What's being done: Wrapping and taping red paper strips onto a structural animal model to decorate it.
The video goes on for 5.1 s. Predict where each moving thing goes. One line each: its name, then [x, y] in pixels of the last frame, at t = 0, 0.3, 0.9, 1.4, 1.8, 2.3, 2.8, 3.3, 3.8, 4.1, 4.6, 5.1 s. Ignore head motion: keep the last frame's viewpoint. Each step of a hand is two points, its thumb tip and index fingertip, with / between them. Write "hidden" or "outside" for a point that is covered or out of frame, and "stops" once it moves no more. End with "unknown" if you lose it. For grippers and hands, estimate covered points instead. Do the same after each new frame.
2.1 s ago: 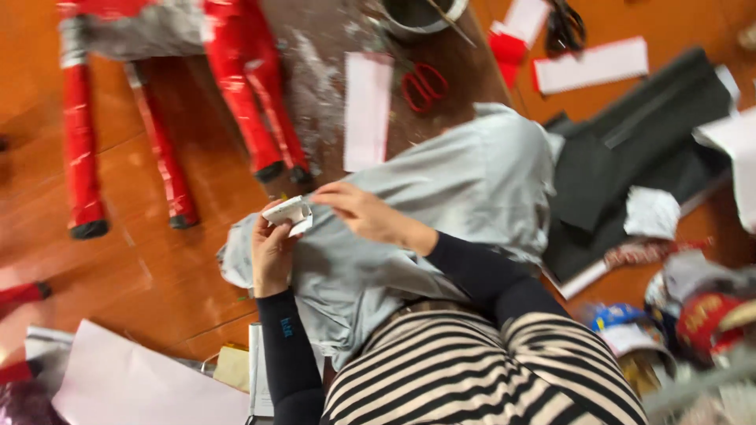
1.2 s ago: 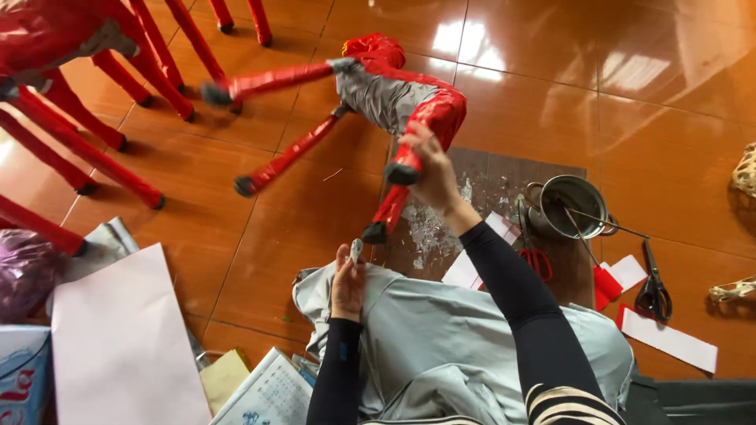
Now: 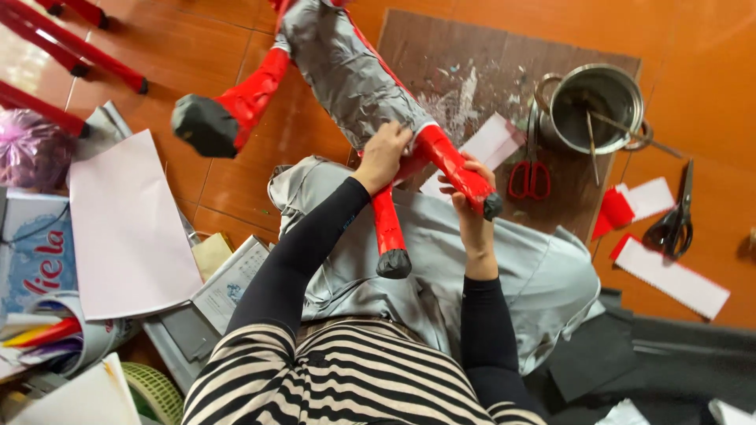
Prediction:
red paper horse model: [348, 77] [348, 79] [356, 82] [364, 117] [405, 130] [400, 145] stops
left hand: [403, 148]/[407, 141] [404, 157]/[405, 154] [334, 117]/[318, 104] [317, 180]/[304, 156] [269, 188]/[266, 177] [235, 137]/[236, 130] [233, 135]/[221, 130] [232, 137]/[225, 144] [198, 146]/[200, 138] [215, 140]/[213, 138] [223, 136]/[218, 130] [225, 130]/[223, 126]
right hand: [457, 196]/[468, 161] [457, 198]/[466, 162] [464, 196]/[474, 159] [547, 163]/[535, 127] [584, 146]/[562, 111] [584, 148]/[566, 114] [587, 145]/[567, 111] [589, 142]/[567, 112] [587, 143]/[566, 112] [588, 145]/[568, 113] [594, 149]/[575, 115] [595, 152]/[575, 115]

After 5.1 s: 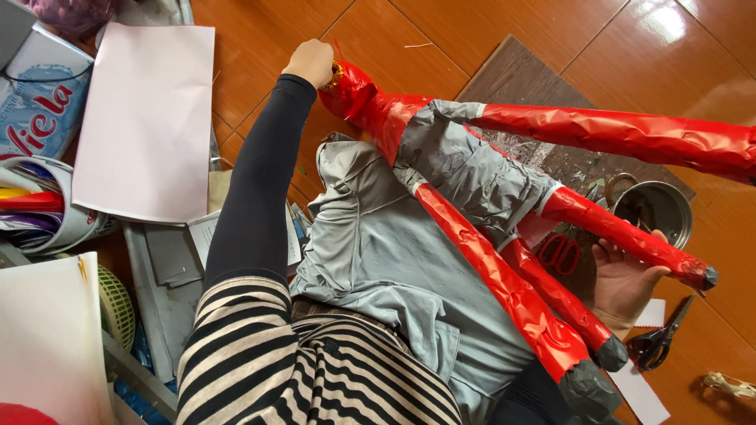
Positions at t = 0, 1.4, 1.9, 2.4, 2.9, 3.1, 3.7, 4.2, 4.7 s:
left hand: [322, 67]/[321, 63] [334, 67]/[331, 68] [333, 65]/[331, 66] [330, 73]/[329, 72] [330, 73]/[327, 73] [330, 75]/[331, 65] [325, 52]/[322, 44] [327, 54]/[321, 29] [441, 223]/[477, 175]
right hand: [667, 275]/[654, 233] [669, 270]/[656, 232] [670, 274]/[657, 231] [669, 274]/[656, 233] [669, 275]/[654, 234] [670, 275]/[654, 236] [667, 264]/[650, 230] [662, 260]/[648, 224] [674, 257]/[677, 220]

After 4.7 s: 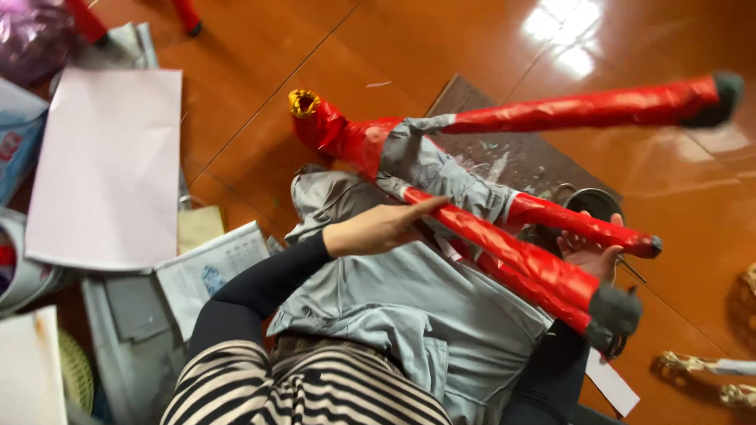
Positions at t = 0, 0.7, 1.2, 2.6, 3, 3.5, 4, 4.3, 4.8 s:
red paper horse model: [437, 175] [518, 74] [482, 134] stops
serrated red paper strip with white back: hidden [537, 266] [537, 266] [541, 251] [449, 222] [445, 218] [441, 216] stops
wooden glue brush: hidden [626, 295] [626, 295] [626, 295] [589, 272] [573, 266] [545, 249] [474, 229] [461, 235]
left hand: [420, 242]/[448, 194] [391, 241]/[396, 238] [379, 329]/[396, 320] [472, 230]/[477, 249] [435, 229]/[440, 229] [432, 230]/[436, 223] [429, 227]/[434, 221] [428, 226]/[430, 226] [420, 227]/[423, 230]
right hand: [626, 252]/[624, 218] [456, 159]/[478, 136] [507, 291]/[509, 293] [497, 280]/[508, 262] [572, 280]/[566, 277] [541, 288]/[559, 287] [525, 283]/[507, 277] [467, 266]/[468, 253] [459, 278]/[459, 261]

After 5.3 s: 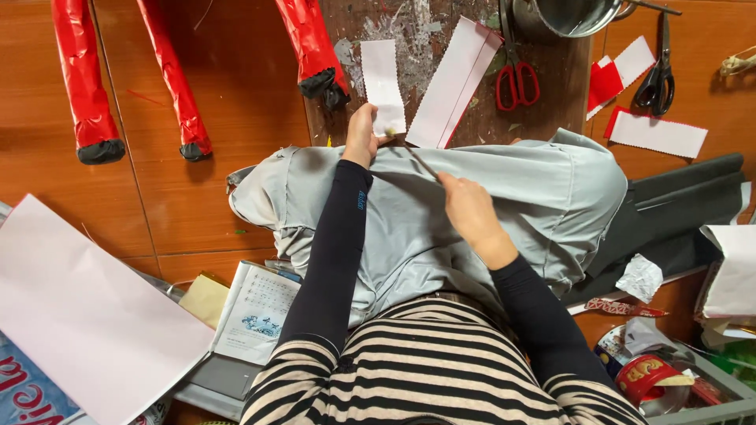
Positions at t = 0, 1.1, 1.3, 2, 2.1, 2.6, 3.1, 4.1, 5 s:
red paper horse model: [307, 35] [307, 35] [307, 35] [307, 35] [307, 35] [307, 35] [307, 35] outside outside
serrated red paper strip with white back: [383, 86] [377, 82] [377, 83] [378, 78] [377, 78] [379, 81] [380, 68] [451, 209] outside
wooden glue brush: [416, 158] [398, 89] [412, 66] [595, 66] stops
left hand: [374, 105]/[379, 105] [371, 104]/[377, 105] [372, 107]/[378, 108] [371, 103]/[384, 103] [369, 103]/[381, 102] [361, 111]/[364, 115] [357, 103]/[355, 94] [394, 108]/[331, 25] [436, 142]/[389, 77]
right hand: [449, 187]/[439, 174] [439, 120]/[426, 105] [436, 106]/[426, 91] [463, 87]/[468, 80] [426, 147]/[402, 118] [408, 154]/[385, 137] [406, 103]/[403, 93] [466, 217]/[473, 215] outside

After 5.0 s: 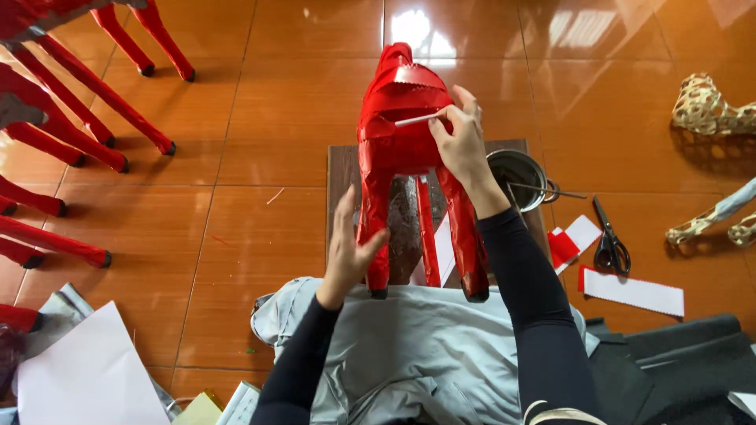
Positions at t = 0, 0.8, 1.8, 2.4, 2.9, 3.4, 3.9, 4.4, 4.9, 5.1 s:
red paper horse model: [408, 118] [412, 125] [414, 123] [413, 126] [415, 123] [413, 114] [359, 100] [351, 102] stops
serrated red paper strip with white back: [408, 122] [412, 135] [414, 140] [412, 142] [418, 140] [413, 135] [354, 121] [346, 123] stops
left hand: [384, 232]/[350, 188] [410, 156]/[405, 119] [405, 178]/[406, 144] [400, 171]/[398, 166] [394, 181]/[396, 164] [384, 229]/[385, 216] [346, 207]/[365, 210] [340, 208]/[363, 203] [347, 213]/[369, 209] [345, 212]/[367, 209]
right hand: [431, 122]/[435, 121] [430, 137]/[432, 123] [422, 175]/[426, 160] [429, 165]/[427, 162] [467, 171]/[466, 166] [410, 158]/[414, 146] [388, 130]/[378, 123] [372, 127]/[364, 119] [361, 120]/[357, 126] [374, 133]/[372, 129]

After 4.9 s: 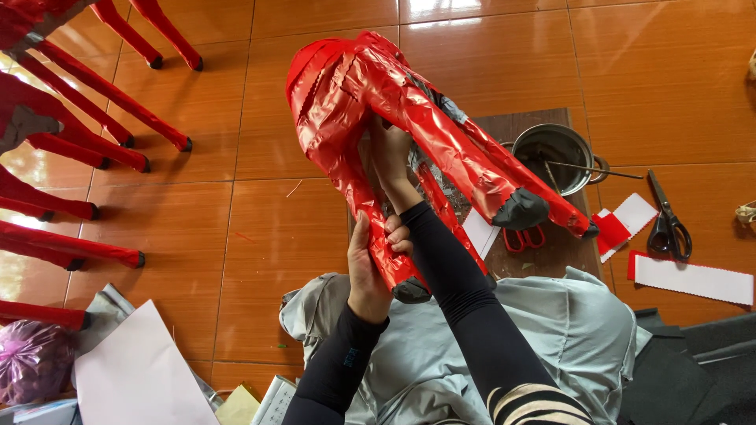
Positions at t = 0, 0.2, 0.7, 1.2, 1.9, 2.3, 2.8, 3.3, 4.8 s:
red paper horse model: [357, 94] [357, 95] [354, 97] [351, 92] [349, 98] [350, 96] [352, 88] [349, 92] [375, 99]
serrated red paper strip with white back: [348, 116] [351, 117] [345, 114] [345, 109] [343, 115] [344, 112] [348, 106] [346, 107] [385, 115]
left hand: [361, 215]/[383, 209] [358, 214]/[381, 209] [361, 214]/[382, 206] [363, 214]/[381, 210] [358, 214]/[376, 205] [357, 216]/[373, 213] [358, 217]/[375, 214] [357, 215]/[376, 208] [385, 217]/[394, 210]
right hand: [372, 108]/[368, 114] [386, 122]/[384, 118] [368, 128]/[365, 134] [362, 129]/[369, 113] [361, 134]/[370, 108] [368, 138]/[365, 128] [364, 131]/[374, 110] [360, 140]/[374, 115] [388, 134]/[382, 137]

